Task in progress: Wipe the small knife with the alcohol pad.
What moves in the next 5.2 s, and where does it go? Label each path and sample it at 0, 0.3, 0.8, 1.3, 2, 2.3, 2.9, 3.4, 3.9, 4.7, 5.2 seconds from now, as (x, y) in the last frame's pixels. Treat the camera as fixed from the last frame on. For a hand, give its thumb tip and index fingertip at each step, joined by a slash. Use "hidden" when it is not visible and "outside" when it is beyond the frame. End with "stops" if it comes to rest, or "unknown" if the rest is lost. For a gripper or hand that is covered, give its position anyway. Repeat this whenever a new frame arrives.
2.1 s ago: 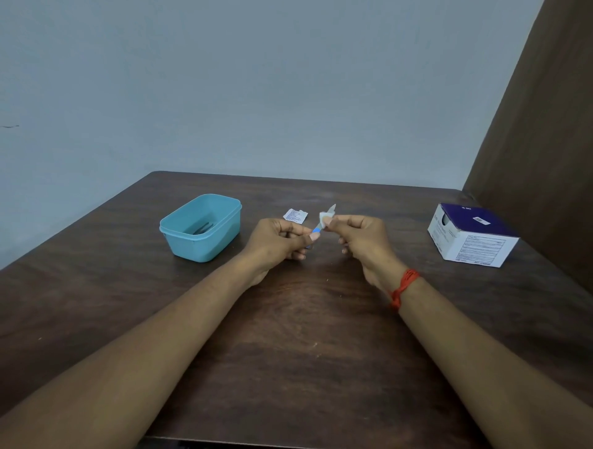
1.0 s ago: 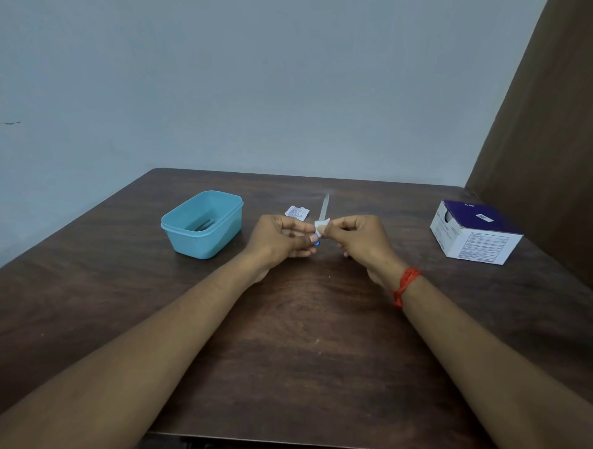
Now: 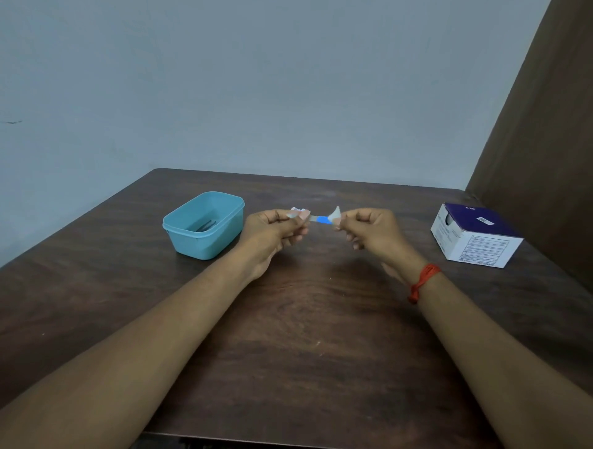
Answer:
small knife with blue handle: (313, 218) (327, 228) (324, 226) (325, 226) (326, 230) (325, 230) (328, 232) (327, 226) stops
white alcohol pad: (335, 215) (339, 203) (340, 205) (334, 212) (343, 206) (330, 220) (340, 213) (329, 221) (343, 205) (340, 208) (328, 220)
left hand: (309, 216)/(306, 219) (324, 238)/(323, 238) (321, 236)/(320, 234) (321, 237)/(320, 236) (322, 239)/(322, 238) (321, 238)/(321, 237) (324, 240)/(323, 239) (327, 236)/(324, 239) (321, 221)/(330, 238) (324, 231)/(320, 236) (322, 233)/(318, 235)
right hand: (336, 221)/(336, 223) (340, 206)/(339, 212) (343, 201)/(338, 213) (336, 210)/(336, 218) (338, 205)/(338, 215) (324, 220)/(328, 228) (329, 214)/(336, 223) (320, 223)/(329, 230) (333, 207)/(337, 217) (344, 210)/(337, 214) (327, 220)/(326, 226)

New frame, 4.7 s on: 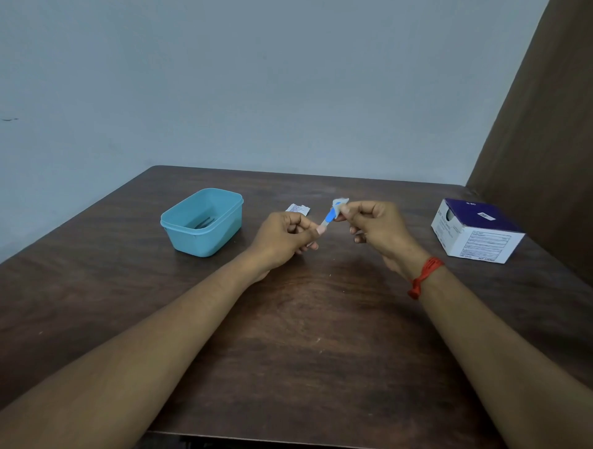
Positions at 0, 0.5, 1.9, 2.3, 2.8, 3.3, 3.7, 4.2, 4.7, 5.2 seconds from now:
small knife with blue handle: (323, 226) (324, 224) (324, 227) (325, 227) (324, 226) (324, 227) (325, 226) (309, 213) (310, 216) (310, 219)
white alcohol pad: (340, 205) (328, 217) (334, 212) (342, 204) (340, 205) (343, 203) (344, 204) (333, 219) (331, 223) (321, 235)
left hand: (323, 228)/(319, 233) (322, 229)/(318, 231) (323, 234)/(319, 235) (325, 233)/(320, 236) (324, 232)/(319, 235) (324, 232)/(319, 234) (325, 231)/(321, 232) (309, 208)/(303, 217) (310, 211)/(307, 217) (309, 214)/(307, 216)
right hand: (344, 206)/(336, 211) (326, 216)/(326, 223) (331, 212)/(331, 220) (338, 204)/(338, 214) (336, 204)/(336, 213) (339, 202)/(338, 212) (338, 203)/(339, 214) (327, 221)/(329, 230) (327, 224)/(334, 218) (323, 232)/(324, 231)

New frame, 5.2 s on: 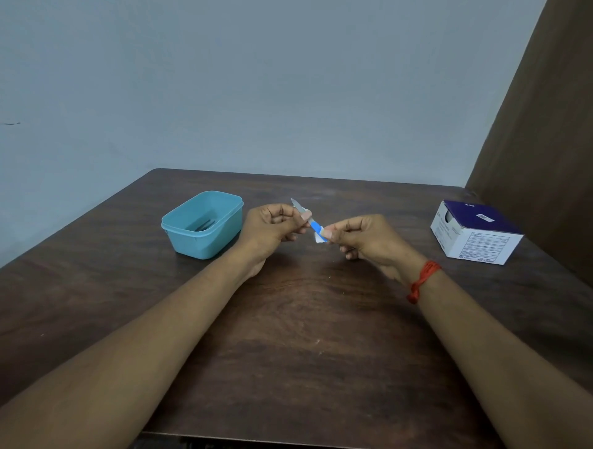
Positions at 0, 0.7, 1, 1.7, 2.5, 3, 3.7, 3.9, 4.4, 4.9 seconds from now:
small knife with blue handle: (309, 221) (312, 223) (313, 224) (320, 230) (314, 228) (335, 203) (336, 225) (337, 225) (327, 229) (330, 229)
white alcohol pad: (321, 237) (322, 237) (323, 240) (323, 236) (321, 243) (331, 213) (347, 202) (350, 201) (339, 204) (340, 207)
left hand: (309, 216)/(306, 219) (313, 220)/(310, 222) (315, 220)/(311, 225) (320, 225)/(315, 231) (317, 223)/(312, 228) (319, 223)/(324, 229) (325, 245)/(323, 249) (322, 241)/(324, 246) (322, 234)/(329, 238) (324, 235)/(328, 236)
right hand: (323, 233)/(323, 233) (318, 241)/(325, 241) (318, 247)/(327, 243) (317, 240)/(325, 239) (316, 246)/(324, 246) (327, 212)/(333, 218) (341, 202)/(344, 204) (344, 200)/(345, 204) (338, 204)/(336, 207) (336, 206)/(340, 211)

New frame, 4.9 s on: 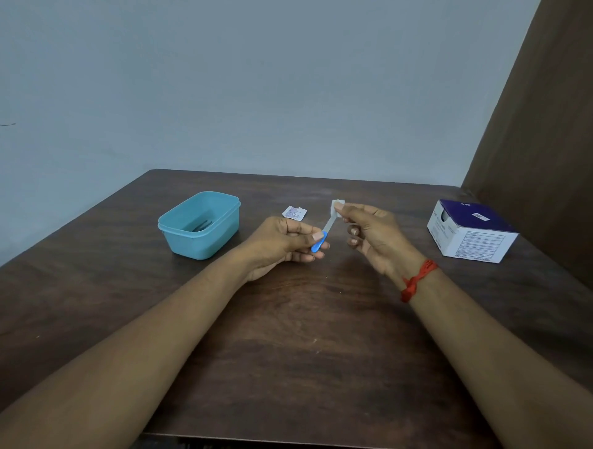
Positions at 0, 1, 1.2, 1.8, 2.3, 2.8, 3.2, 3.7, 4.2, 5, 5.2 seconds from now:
small knife with blue handle: (327, 229) (318, 217) (314, 216) (320, 220) (313, 238) (311, 231) (307, 224) (310, 227) (311, 211) (321, 222) (321, 224)
white alcohol pad: (337, 206) (324, 221) (320, 222) (318, 224) (311, 244) (315, 237) (315, 238) (316, 237) (332, 214) (339, 205) (331, 216)
left hand: (322, 235)/(325, 236) (315, 226)/(317, 226) (312, 226)/(312, 226) (311, 226)/(310, 226) (317, 225)/(320, 217) (310, 220)/(309, 214) (306, 213)/(305, 209) (309, 217)/(308, 213) (303, 205)/(302, 209) (316, 233)/(315, 230) (315, 233)/(314, 229)
right hand: (334, 206)/(337, 211) (324, 219)/(322, 223) (321, 222)/(320, 226) (322, 226)/(319, 230) (314, 246)/(316, 248) (313, 242)/(320, 239) (313, 244)/(316, 237) (310, 244)/(317, 239) (328, 215)/(332, 215) (334, 204)/(334, 211) (324, 216)/(328, 223)

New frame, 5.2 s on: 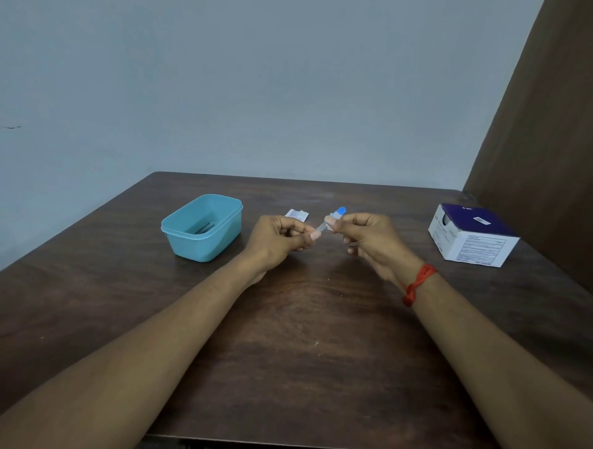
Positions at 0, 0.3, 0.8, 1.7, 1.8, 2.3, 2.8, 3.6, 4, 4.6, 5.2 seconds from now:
small knife with blue handle: (322, 227) (324, 226) (313, 218) (315, 226) (316, 227) (322, 225) (324, 227) (325, 229) (327, 233) (328, 232) (323, 232)
white alcohol pad: (333, 219) (342, 209) (327, 233) (330, 219) (327, 219) (333, 217) (334, 220) (326, 224) (336, 215) stops
left hand: (317, 236)/(316, 232) (318, 236)/(316, 233) (308, 211)/(308, 218) (315, 227)/(314, 223) (317, 228)/(315, 225) (318, 239)/(321, 224) (320, 242)/(318, 231) (317, 246)/(317, 234) (321, 248)/(322, 236) (324, 247)/(328, 240) (327, 252)/(316, 241)
right hand: (325, 219)/(329, 226) (335, 208)/(337, 216) (323, 232)/(325, 237) (333, 215)/(329, 214) (331, 217)/(329, 218) (333, 213)/(334, 221) (332, 214)/(334, 225) (323, 218)/(329, 230) (335, 207)/(337, 218) (336, 203)/(337, 211) (334, 205)/(334, 211)

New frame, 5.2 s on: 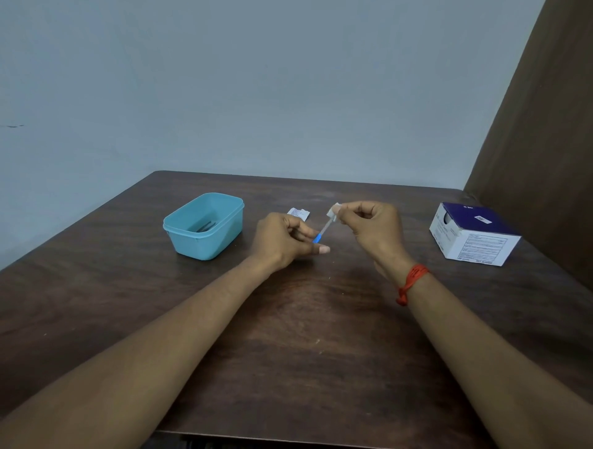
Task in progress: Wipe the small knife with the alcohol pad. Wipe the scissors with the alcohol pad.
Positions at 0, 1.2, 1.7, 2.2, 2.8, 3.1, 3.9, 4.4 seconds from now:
white alcohol pad: (334, 212) (334, 220) (332, 222) (330, 222) (331, 223) (333, 222) (338, 213) (323, 218)
small scissors with yellow handles: hidden hidden hidden hidden hidden (226, 170) (310, 230) (290, 214)
left hand: (328, 250)/(316, 239) (189, 188)/(178, 169) (190, 213)/(198, 214) (206, 214)/(207, 220) (220, 224)/(211, 230) (233, 149)/(221, 159) (309, 233)/(314, 220) (318, 210)/(312, 216)
right hand: (335, 204)/(335, 210) (336, 216)/(335, 222) (332, 217)/(333, 225) (331, 218)/(331, 225) (333, 218)/(333, 226) (333, 217)/(333, 226) (347, 213)/(342, 214) (333, 219)/(329, 217)

